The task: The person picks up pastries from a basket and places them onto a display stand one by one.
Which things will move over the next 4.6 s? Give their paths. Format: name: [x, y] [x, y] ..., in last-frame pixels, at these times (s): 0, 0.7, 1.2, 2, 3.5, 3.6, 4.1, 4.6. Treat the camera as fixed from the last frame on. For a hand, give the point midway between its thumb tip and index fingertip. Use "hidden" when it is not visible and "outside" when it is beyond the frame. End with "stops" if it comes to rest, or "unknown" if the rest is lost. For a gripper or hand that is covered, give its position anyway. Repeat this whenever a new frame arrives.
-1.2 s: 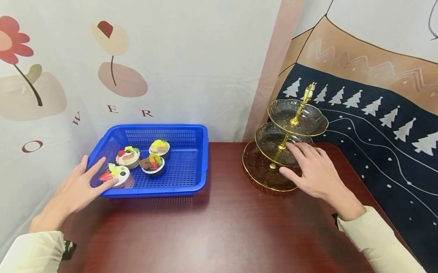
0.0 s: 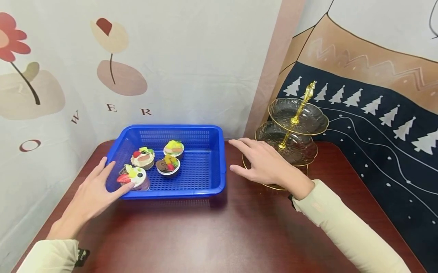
blue plastic basket: [168, 162] [183, 164] [191, 167] [200, 171] [195, 172] stops
chocolate swirl cupcake with fruit: [168, 166] [182, 168] [189, 172] [195, 176] [192, 175] [191, 175] [188, 177] [186, 177]
cupcake with yellow-green fruit topping: [174, 149] [187, 151] [193, 154] [199, 157] stops
pink cake with white top, strawberry and blueberry: [134, 177] [148, 180] [155, 183] [161, 187] stops
cream tart with berries and wafer: [143, 159] [156, 160] [163, 163] [169, 166] stops
left hand: [115, 172] [132, 176] [140, 180] [148, 184] [142, 191] stops
right hand: [224, 154] [202, 155] [191, 155] [186, 163] [184, 174] [184, 175] [180, 178] [178, 178]

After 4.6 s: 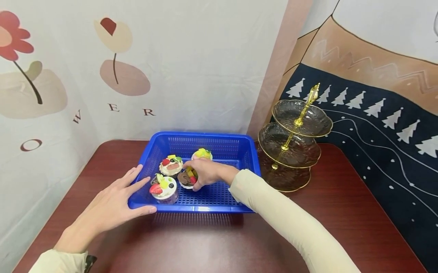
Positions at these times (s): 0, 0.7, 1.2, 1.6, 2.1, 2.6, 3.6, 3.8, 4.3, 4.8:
chocolate swirl cupcake with fruit: [188, 177] [198, 165] [226, 150] [261, 139] [297, 129] [322, 122] stops
right hand: [180, 179] [188, 169] [215, 152] [250, 139] [284, 129] [310, 121] [312, 116] [312, 114] [316, 105] [304, 95]

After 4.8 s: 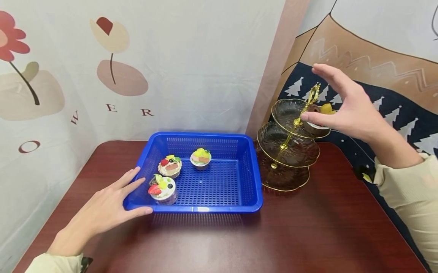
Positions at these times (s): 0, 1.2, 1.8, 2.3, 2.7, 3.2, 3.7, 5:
cupcake with yellow-green fruit topping: [201, 158] [201, 158] [201, 158] [200, 157] [199, 157] [197, 158] [194, 160] [206, 149]
right hand: [302, 92] [196, 135] [190, 144] [190, 154] [189, 156] [190, 157] [187, 161] [196, 148]

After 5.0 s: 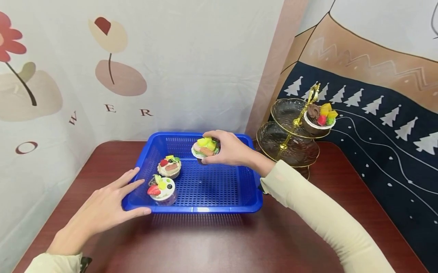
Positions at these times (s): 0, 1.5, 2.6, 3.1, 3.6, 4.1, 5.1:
cupcake with yellow-green fruit topping: [206, 149] [280, 104] [282, 109] [283, 110] [288, 110] stops
right hand: [195, 148] [272, 101] [276, 104] [272, 105] [240, 111] [199, 136] [160, 187]

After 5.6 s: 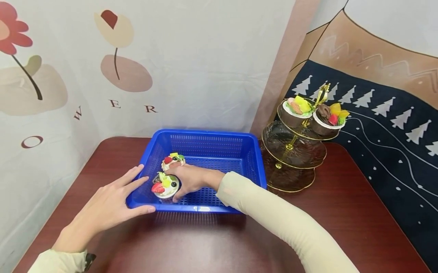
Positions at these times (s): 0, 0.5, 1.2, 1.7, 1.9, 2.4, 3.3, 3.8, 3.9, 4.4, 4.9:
pink cake with white top, strawberry and blueberry: [166, 187] [164, 187] [172, 171] [198, 158] [215, 158] [249, 150] [278, 149] [287, 150] [288, 150] [298, 149] [310, 149]
right hand: [161, 188] [161, 189] [166, 175] [193, 160] [210, 160] [244, 152] [275, 149] [284, 149] [285, 149] [294, 149] [305, 146]

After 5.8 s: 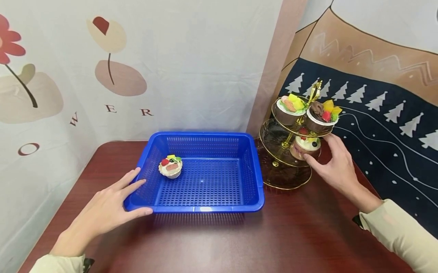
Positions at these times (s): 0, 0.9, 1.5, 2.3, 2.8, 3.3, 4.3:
right hand: [306, 144] [237, 148] [196, 145] [166, 160] [164, 163] [163, 166] [160, 163]

